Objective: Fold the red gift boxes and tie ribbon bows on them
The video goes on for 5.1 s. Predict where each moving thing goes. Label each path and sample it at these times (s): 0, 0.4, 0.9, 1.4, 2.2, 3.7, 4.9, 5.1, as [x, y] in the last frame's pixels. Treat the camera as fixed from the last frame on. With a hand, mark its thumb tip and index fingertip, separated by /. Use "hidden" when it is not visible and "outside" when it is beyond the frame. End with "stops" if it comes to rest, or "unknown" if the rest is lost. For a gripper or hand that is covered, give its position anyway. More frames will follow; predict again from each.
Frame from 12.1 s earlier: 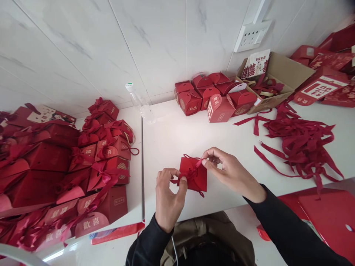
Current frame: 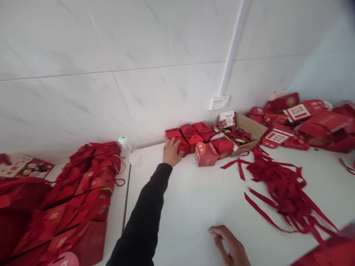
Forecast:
small red gift box: [179, 145] [181, 180] [180, 244] [182, 256] [182, 255] outside outside outside
dark red ribbon: [265, 215] [265, 215] [258, 214] [260, 243] [255, 249] [226, 242] [176, 244] [176, 247]
left hand: [179, 153]/[180, 142] [177, 193]/[177, 179] [175, 242]/[172, 217] [179, 252]/[183, 233] [179, 241]/[183, 243] [162, 261]/[158, 242] [157, 254]/[162, 240] [156, 245]/[164, 231]

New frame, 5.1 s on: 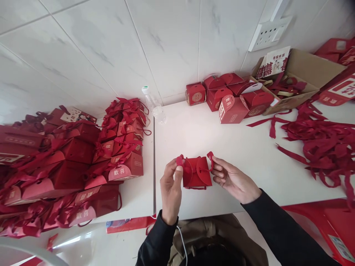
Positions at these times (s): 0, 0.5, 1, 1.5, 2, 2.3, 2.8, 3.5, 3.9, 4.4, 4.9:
dark red ribbon: [195, 168] [195, 153] [191, 164] [193, 165] [199, 172] [198, 172] [199, 170] [198, 164] stops
left hand: [180, 166]/[185, 161] [200, 164]/[201, 165] [191, 166]/[198, 163] [190, 168]/[194, 161] [178, 175]/[181, 172] [178, 171]/[179, 175] [181, 169]/[184, 168] [195, 166]/[199, 165] [196, 162]/[198, 161] [195, 161]/[201, 170] [203, 164]/[205, 176]
right hand: [212, 156]/[220, 167] [194, 162]/[192, 160] [201, 157]/[196, 162] [202, 159]/[203, 164] [219, 165]/[219, 168] [218, 171]/[218, 175] [211, 170]/[209, 167] [203, 161]/[202, 163] [201, 165]/[198, 161] [203, 163]/[203, 165] [203, 162]/[198, 161]

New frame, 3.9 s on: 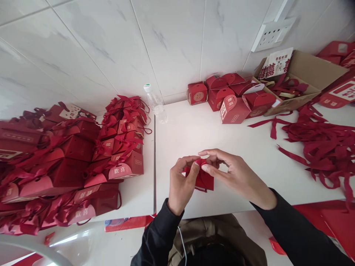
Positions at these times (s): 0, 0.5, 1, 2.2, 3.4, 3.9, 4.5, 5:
dark red ribbon: [201, 164] [200, 163] [201, 165] [198, 170] [197, 175] [199, 180] [202, 177] [199, 174]
left hand: [198, 161]/[199, 161] [197, 161]/[203, 169] [205, 164]/[207, 176] [194, 173]/[202, 162] [189, 185]/[195, 186] [191, 198]/[198, 200] [198, 169]/[201, 169] [181, 157]/[181, 158]
right hand: [203, 164]/[200, 161] [205, 162]/[205, 165] [205, 161]/[200, 160] [204, 165]/[201, 169] [205, 160]/[207, 166] [204, 158]/[206, 163] [210, 172]/[205, 162] [210, 177]/[203, 166]

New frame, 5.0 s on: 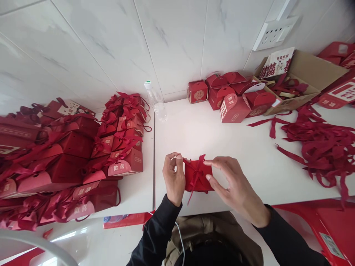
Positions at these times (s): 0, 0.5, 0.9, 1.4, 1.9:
dark red ribbon: [198, 171] [198, 173] [203, 177] [199, 174] [197, 170]
left hand: [181, 155]/[181, 156] [180, 157]/[178, 157] [188, 164]/[191, 160] [187, 164]/[189, 166] [178, 168]/[178, 163]
right hand: [209, 175]/[202, 164] [213, 181]/[209, 182] [216, 185]/[215, 180] [212, 177]/[212, 179] [220, 168]/[212, 155]

